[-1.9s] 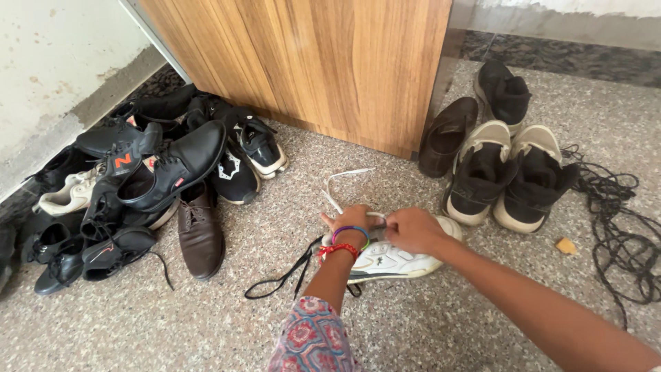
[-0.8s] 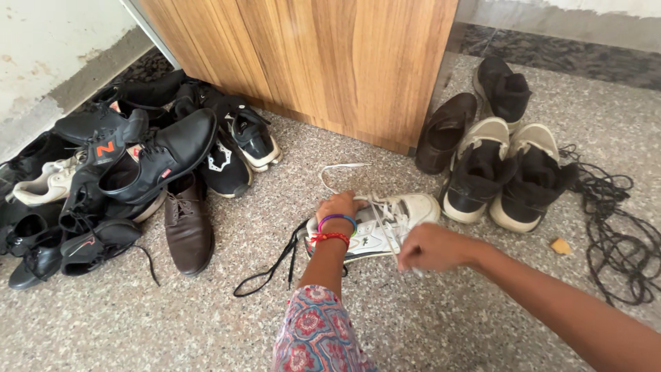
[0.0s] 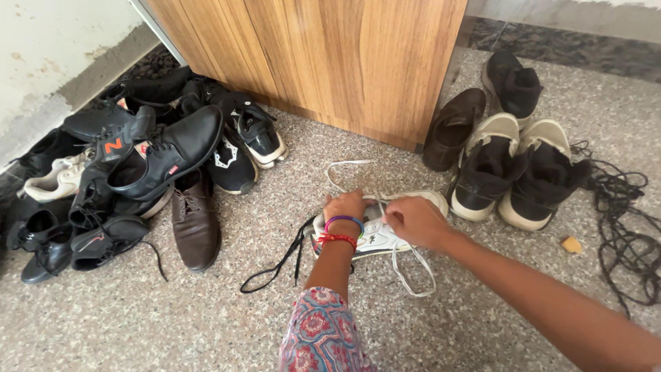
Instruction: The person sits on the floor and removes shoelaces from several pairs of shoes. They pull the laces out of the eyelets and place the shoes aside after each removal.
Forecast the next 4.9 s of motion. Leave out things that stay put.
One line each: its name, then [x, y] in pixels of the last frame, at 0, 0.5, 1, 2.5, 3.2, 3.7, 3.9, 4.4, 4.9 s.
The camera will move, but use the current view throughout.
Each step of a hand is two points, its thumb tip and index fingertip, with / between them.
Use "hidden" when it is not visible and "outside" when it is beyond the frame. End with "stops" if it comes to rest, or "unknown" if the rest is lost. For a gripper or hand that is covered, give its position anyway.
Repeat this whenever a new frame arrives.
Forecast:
white sneaker: [380, 227] [385, 227] [399, 227] [418, 235] [396, 232] [394, 233] [387, 232] stops
white shoelace: [397, 246] [407, 248] [403, 202] [403, 202] [384, 236] [382, 235] [378, 245] [381, 246] [377, 240]
left hand: [375, 201]/[358, 202] [372, 205]/[356, 204] [380, 215]/[373, 214] [415, 232]/[403, 207] [383, 259]/[370, 217] [384, 262]/[370, 206] [380, 264]/[371, 202] [379, 262]/[368, 206] [378, 259]/[368, 208]
right hand: [387, 221]/[391, 220] [416, 261]/[423, 257] [400, 227]/[416, 214] [438, 221]/[443, 215] [387, 233]/[388, 233] [380, 221]/[405, 232] [374, 227]/[385, 220] [391, 267]/[399, 270] [376, 232]/[383, 237]

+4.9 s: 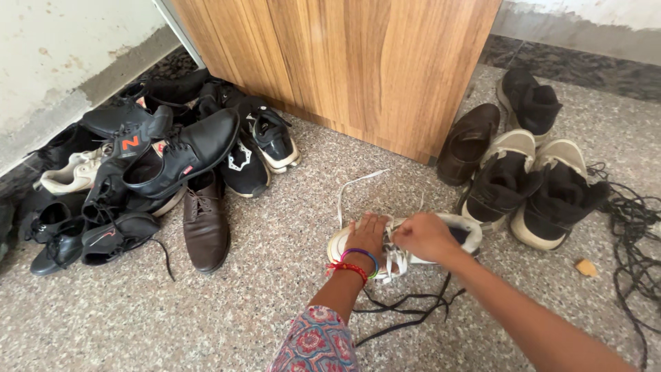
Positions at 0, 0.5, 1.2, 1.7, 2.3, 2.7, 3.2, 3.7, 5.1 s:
white sneaker: [403, 246] [402, 247] [408, 248] [409, 255] [416, 249] [416, 246] [414, 244] [403, 260] [399, 249]
white shoelace: [393, 252] [399, 266] [410, 271] [407, 270] [408, 261] [405, 256] [406, 261] [399, 224] [408, 233]
left hand: [392, 271]/[384, 218] [392, 275]/[383, 218] [392, 276]/[387, 219] [393, 281]/[388, 222] [400, 271]/[394, 218] [402, 269]/[394, 215] [402, 267]/[395, 212] [361, 199]/[354, 190] [396, 225]/[388, 219]
right hand: [393, 244]/[400, 249] [395, 251]/[424, 256] [449, 306]/[446, 304] [401, 250]/[404, 247] [416, 238]/[419, 236] [427, 235]/[428, 237] [422, 260]/[431, 261] [403, 240]/[405, 236] [432, 295]/[432, 294]

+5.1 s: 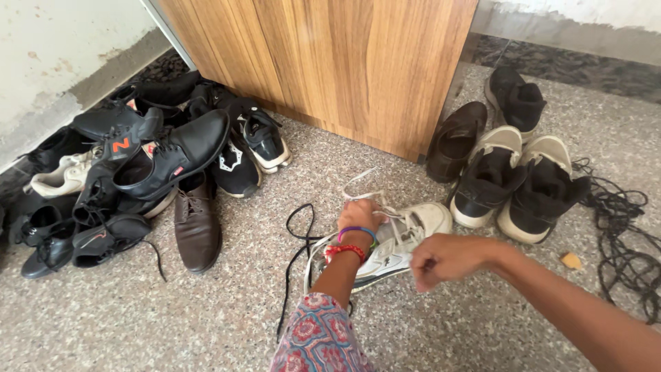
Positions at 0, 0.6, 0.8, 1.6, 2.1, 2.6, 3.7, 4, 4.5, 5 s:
white sneaker: [390, 242] [388, 249] [392, 244] [393, 245] [395, 248] [394, 244] [388, 238] [388, 242] [378, 260] [384, 253]
white shoelace: [397, 225] [394, 221] [407, 237] [406, 232] [410, 261] [419, 286] [405, 282] [401, 279] [376, 264] [384, 265]
left hand: [387, 218]/[379, 213] [388, 219]/[384, 213] [387, 217]/[381, 211] [389, 219]/[385, 212] [392, 220]/[388, 213] [391, 219]/[388, 213] [380, 213]/[354, 178] [365, 208]/[334, 179] [360, 220]/[344, 182] [376, 221]/[333, 204]
right hand: [420, 286]/[422, 285] [400, 250]/[401, 252] [443, 304]/[450, 306] [441, 294]/[438, 295] [402, 244]/[421, 239] [436, 296]/[443, 294] [400, 241]/[392, 226] [403, 245]/[402, 239] [390, 262]/[394, 263] [392, 253]/[386, 238]

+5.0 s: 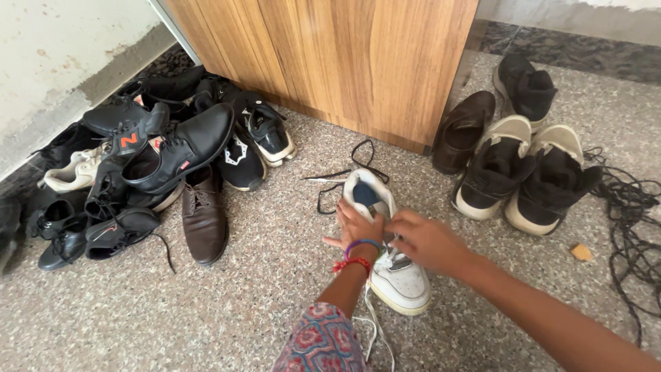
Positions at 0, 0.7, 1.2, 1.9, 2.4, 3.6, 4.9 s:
white sneaker: [386, 248] [389, 242] [386, 245] [387, 245] [389, 244] [390, 249] [400, 252]
white shoelace: [386, 258] [397, 248] [385, 257] [379, 259] [388, 244] [397, 241] [415, 237]
left hand: [379, 216]/[337, 199] [377, 221]/[338, 202] [377, 222]/[338, 201] [376, 222]/[338, 202] [376, 223]/[339, 202] [376, 224]/[344, 200] [390, 227]/[361, 202]
right hand: [394, 247]/[389, 232] [423, 219]/[425, 208] [397, 244]/[395, 239] [381, 242]/[371, 223] [409, 216]/[409, 204] [417, 219]/[407, 201] [428, 207]/[428, 197]

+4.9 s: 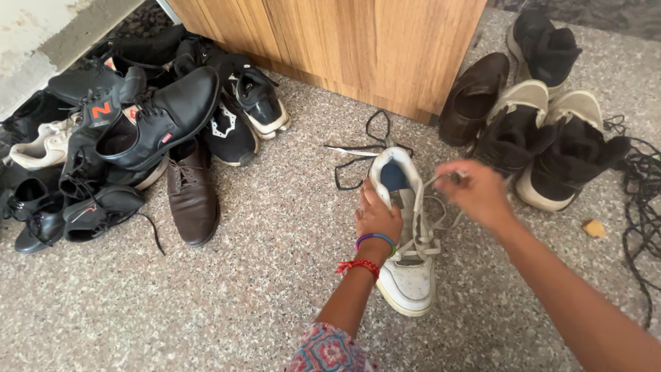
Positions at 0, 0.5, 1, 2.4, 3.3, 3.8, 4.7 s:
white sneaker: [405, 234] [407, 228] [387, 227] [385, 232] stops
white shoelace: [423, 219] [442, 202] [416, 182] [412, 229] [416, 230] [420, 237] [420, 226]
left hand: [394, 208]/[363, 181] [409, 223]/[403, 212] [398, 205]/[395, 195] [387, 197]/[382, 201] [389, 196]/[383, 201] stops
right hand: [439, 186]/[438, 175] [421, 258]/[417, 203] [417, 204]/[424, 198] [416, 260]/[430, 262] [398, 212]/[401, 211] [425, 278]/[451, 277] [420, 221]/[434, 221]

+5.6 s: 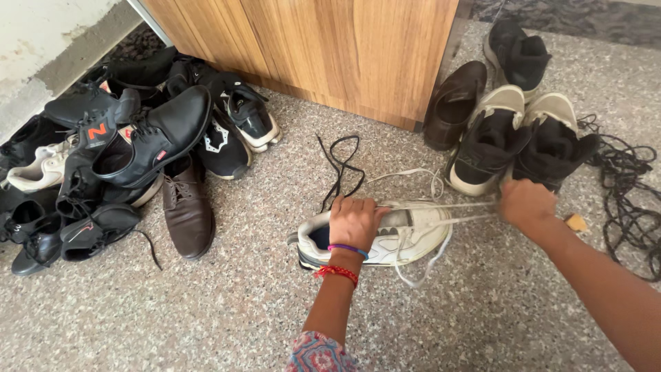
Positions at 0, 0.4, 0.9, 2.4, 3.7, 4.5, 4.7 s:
white shoelace: [434, 215] [415, 226] [413, 220] [424, 208] [430, 207] [415, 210] [422, 213]
left hand: [388, 209]/[371, 211] [390, 210]/[375, 211] [391, 211]/[378, 208] [390, 215]/[377, 210] [391, 213]/[377, 211] [400, 216]/[386, 203] [398, 252]/[390, 201]
right hand: [506, 195]/[508, 193] [415, 228]/[411, 201] [425, 223]/[422, 217] [458, 213]/[455, 206] [452, 202]/[448, 191] [436, 212]/[438, 205] [441, 210]/[442, 204]

